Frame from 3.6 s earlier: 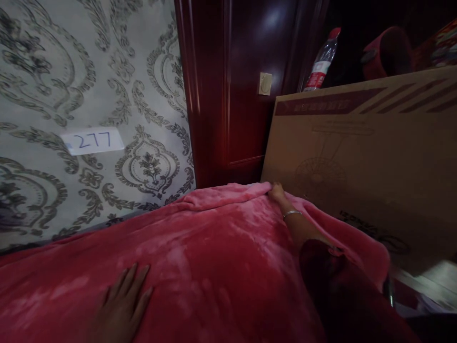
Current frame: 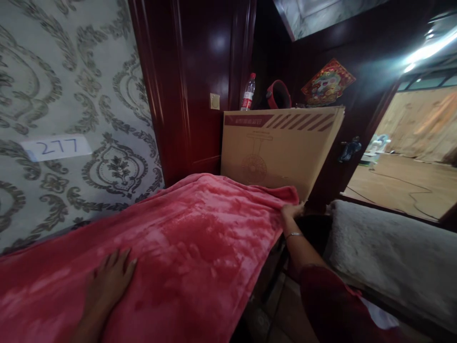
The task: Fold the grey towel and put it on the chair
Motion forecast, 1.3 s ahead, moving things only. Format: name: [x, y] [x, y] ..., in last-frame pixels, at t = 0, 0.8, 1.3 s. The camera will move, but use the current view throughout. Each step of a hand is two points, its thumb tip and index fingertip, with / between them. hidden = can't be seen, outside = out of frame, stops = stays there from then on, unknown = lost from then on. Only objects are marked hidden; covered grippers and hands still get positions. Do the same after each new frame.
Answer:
red fleece blanket: [164, 262] [106, 333] outside
left hand: [130, 258]/[126, 250] outside outside

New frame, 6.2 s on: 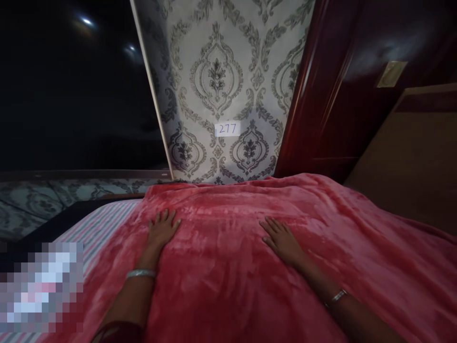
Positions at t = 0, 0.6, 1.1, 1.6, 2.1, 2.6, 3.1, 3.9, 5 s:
red fleece blanket: [250, 250] [252, 261] [250, 257] [246, 251] [244, 249] [246, 251] [244, 250] [240, 245] [238, 242]
left hand: [177, 221]/[174, 212] [172, 222]/[175, 222] [181, 224]/[180, 226] [177, 220]/[177, 224] [174, 216]/[174, 219] [179, 225]/[178, 225] [170, 227]/[169, 231] [138, 233]/[146, 229] [176, 217]/[176, 219]
right hand: [262, 237]/[259, 224] [270, 232]/[265, 226] [248, 225]/[246, 224] [250, 222]/[249, 227] [253, 219]/[250, 223] [248, 224]/[249, 228] [248, 225]/[250, 227] [249, 226]/[250, 227] [255, 224]/[254, 226]

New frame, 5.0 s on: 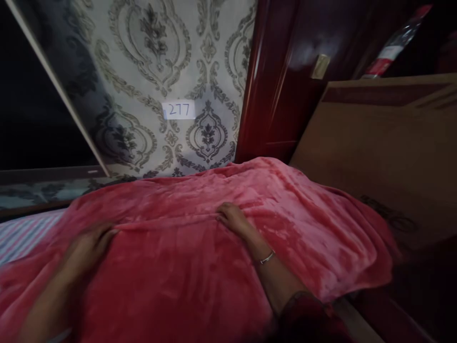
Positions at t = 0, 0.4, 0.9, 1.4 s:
red fleece blanket: [200, 238] [198, 235] [199, 236] [217, 246]
left hand: [114, 230]/[118, 231] [109, 227]/[112, 229] [104, 227]/[107, 230] [117, 231]/[112, 239]
right hand: [217, 216]/[216, 218] [254, 210]/[249, 208] [256, 208]/[255, 210] [262, 204]/[262, 204]

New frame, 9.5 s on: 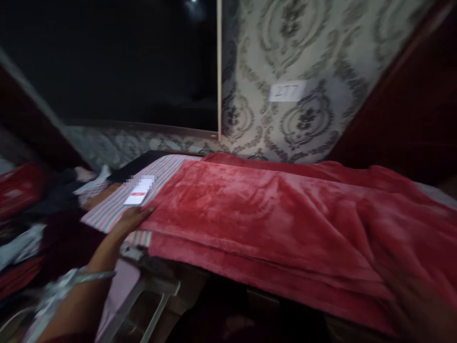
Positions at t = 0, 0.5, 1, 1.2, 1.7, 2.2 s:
red fleece blanket: hidden [283, 225] [271, 215] [257, 206] [215, 205] [211, 200]

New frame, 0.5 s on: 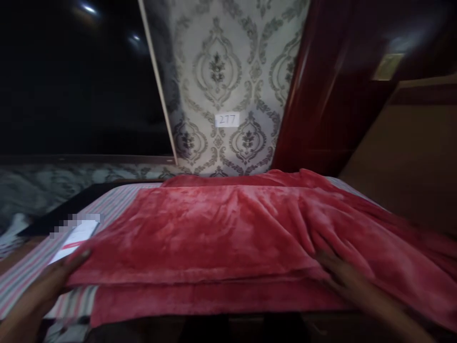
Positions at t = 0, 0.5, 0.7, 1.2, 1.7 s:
red fleece blanket: [246, 238] [233, 231] [220, 226] [180, 235] [175, 230]
right hand: [319, 271]/[308, 258] [236, 198]/[231, 196] [200, 194]/[194, 189] [162, 198]/[164, 197] [158, 194]/[159, 192]

